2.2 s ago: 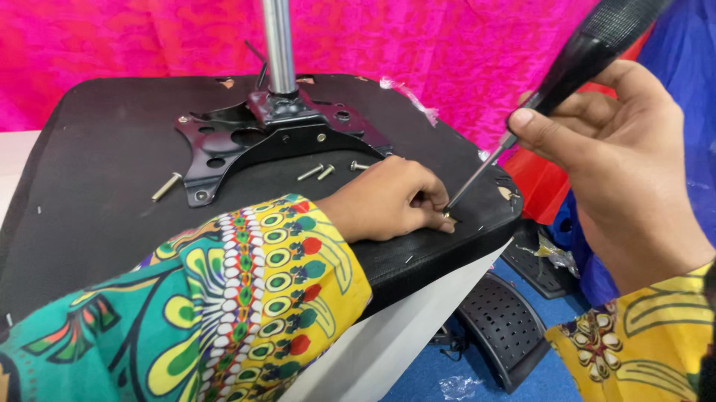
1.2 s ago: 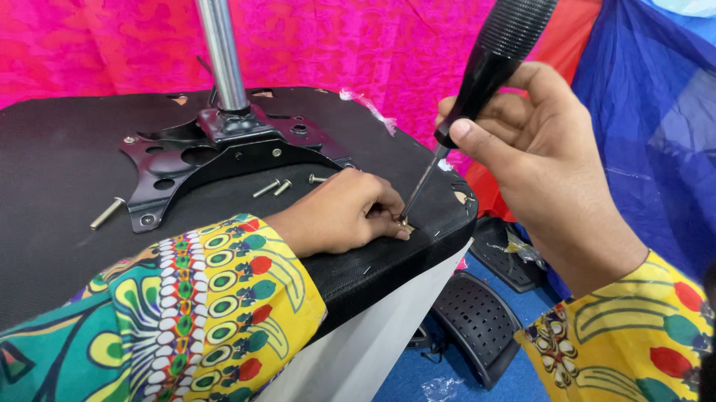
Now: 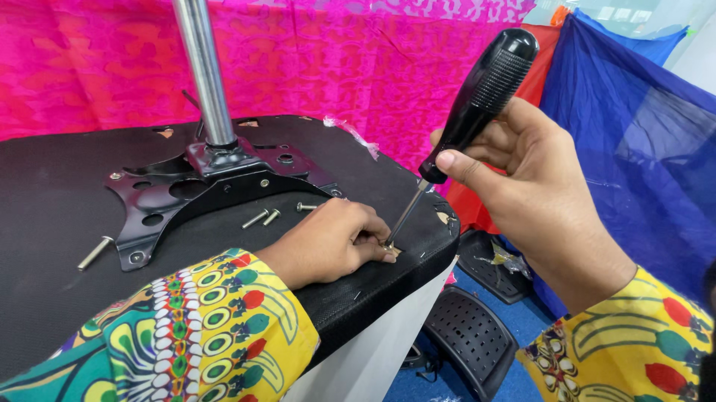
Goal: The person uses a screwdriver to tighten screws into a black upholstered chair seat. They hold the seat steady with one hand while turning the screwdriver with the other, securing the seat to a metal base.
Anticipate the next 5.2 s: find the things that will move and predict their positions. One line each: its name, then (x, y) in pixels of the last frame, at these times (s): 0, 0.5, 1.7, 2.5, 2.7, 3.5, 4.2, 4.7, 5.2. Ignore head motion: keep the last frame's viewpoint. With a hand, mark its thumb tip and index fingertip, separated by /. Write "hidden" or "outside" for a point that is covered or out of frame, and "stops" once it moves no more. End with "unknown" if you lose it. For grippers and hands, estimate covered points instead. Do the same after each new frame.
left hand: (381, 249)/(383, 244) (387, 250)/(382, 241) (385, 251)/(382, 239) (391, 260)/(383, 241) (388, 253)/(384, 239) (390, 259)/(381, 242) stops
right hand: (438, 157)/(444, 106) (438, 155)/(452, 96) (448, 152)/(474, 82) (441, 146)/(466, 104) (444, 150)/(462, 91) (447, 146)/(474, 98) (443, 138)/(458, 108) (438, 136)/(475, 94) (440, 138)/(476, 97)

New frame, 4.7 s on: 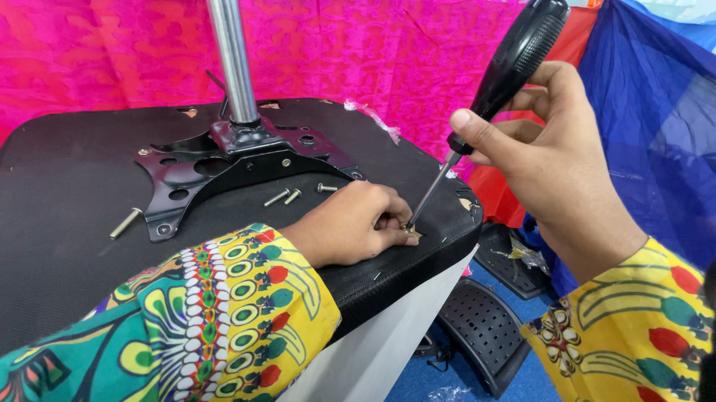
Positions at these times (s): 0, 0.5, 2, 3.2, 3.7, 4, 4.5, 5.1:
black-handled screwdriver: (496, 90) (502, 98) (498, 94) (504, 95) (513, 100) (512, 100) (515, 102) (506, 98)
left hand: (414, 246)/(402, 229) (413, 246)/(403, 228) (416, 246)/(410, 231) (416, 240)/(416, 226) (408, 234)/(419, 226) (412, 238)/(419, 226) (413, 241)/(403, 224) (413, 242)/(411, 223)
right hand: (463, 118)/(504, 74) (466, 119)/(505, 76) (476, 127)/(507, 65) (493, 115)/(513, 79) (485, 125)/(508, 84) (487, 118)/(521, 73) (492, 117)/(529, 68) (491, 121)/(524, 68)

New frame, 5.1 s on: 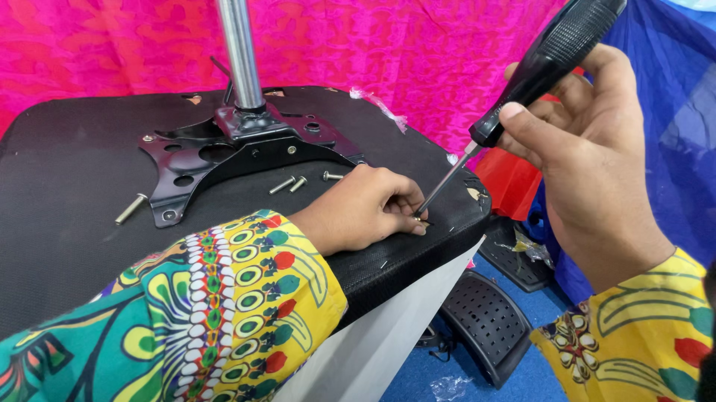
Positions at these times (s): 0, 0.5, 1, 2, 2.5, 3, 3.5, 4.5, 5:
left hand: (422, 233)/(420, 214) (419, 232)/(419, 215) (420, 229)/(421, 214) (404, 221)/(425, 217) (399, 217)/(427, 215) stops
right hand: (510, 107)/(547, 49) (509, 105)/(545, 49) (507, 105)/(542, 49) (504, 109)/(537, 54) (505, 112)/(540, 61) (503, 109)/(544, 57) (499, 112)/(533, 58) (492, 113)/(537, 48) (495, 112)/(532, 62)

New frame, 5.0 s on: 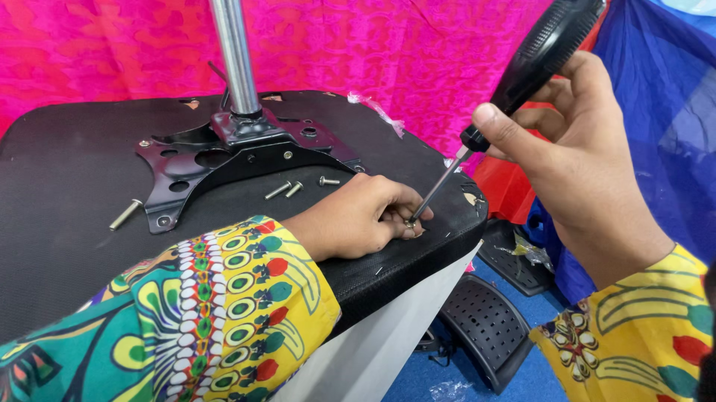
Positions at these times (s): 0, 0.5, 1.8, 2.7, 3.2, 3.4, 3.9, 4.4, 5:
right hand: (489, 116)/(525, 67) (490, 117)/(527, 55) (478, 131)/(509, 58) (494, 112)/(532, 59) (492, 112)/(542, 56) (495, 117)/(535, 59) (497, 116)/(536, 54) (507, 110)/(542, 53) (489, 118)/(523, 57)

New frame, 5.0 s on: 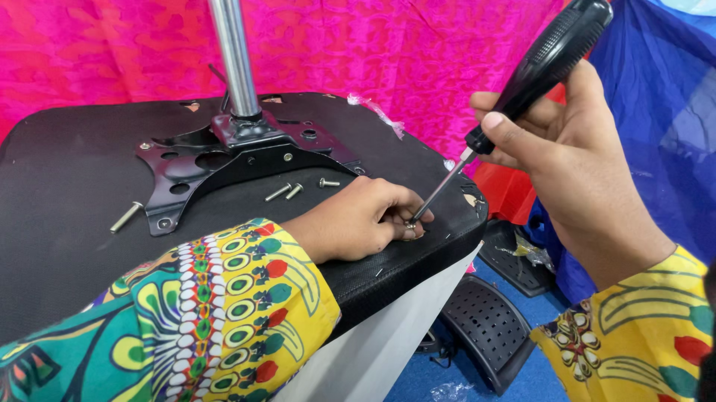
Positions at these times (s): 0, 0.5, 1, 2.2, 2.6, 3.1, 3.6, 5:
black-handled screwdriver: (522, 90) (522, 91) (519, 94) (525, 103) (525, 101) (524, 98) (517, 88) (506, 88)
left hand: (402, 225)/(426, 220) (397, 223)/(426, 217) (401, 222)/(425, 219) (402, 223)/(426, 216) (420, 241)/(392, 229) (415, 231)/(407, 225) (417, 235)/(410, 225) (417, 237)/(410, 223)
right hand: (492, 122)/(526, 62) (491, 116)/(520, 75) (495, 126)/(520, 72) (470, 130)/(496, 84) (476, 135)/(499, 94) (474, 123)/(499, 89) (483, 102)/(514, 68) (487, 123)/(512, 64)

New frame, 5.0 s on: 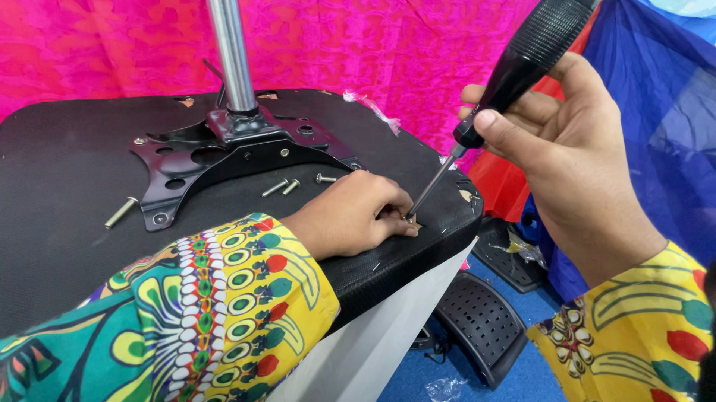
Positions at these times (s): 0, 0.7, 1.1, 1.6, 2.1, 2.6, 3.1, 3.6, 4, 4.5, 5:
black-handled screwdriver: (505, 82) (501, 81) (500, 81) (500, 82) (507, 82) (504, 83) (506, 84) (518, 84) (511, 81) (519, 87) (520, 88)
left hand: (414, 233)/(407, 219) (408, 234)/(406, 220) (413, 236)/(407, 219) (412, 230)/(406, 219) (418, 236)/(409, 218) (419, 236)/(409, 219) (418, 235)/(410, 219) (418, 235)/(410, 219) (410, 230)/(412, 222) (410, 224)/(415, 213) (417, 231)/(417, 208)
right hand: (486, 117)/(510, 58) (474, 119)/(508, 71) (480, 117)/(501, 57) (482, 113)/(505, 64) (478, 104)/(498, 64) (475, 109)/(514, 66) (471, 117)/(510, 63) (484, 100)/(517, 60) (499, 109)/(516, 44) (486, 115)/(513, 59) (478, 112)/(488, 79)

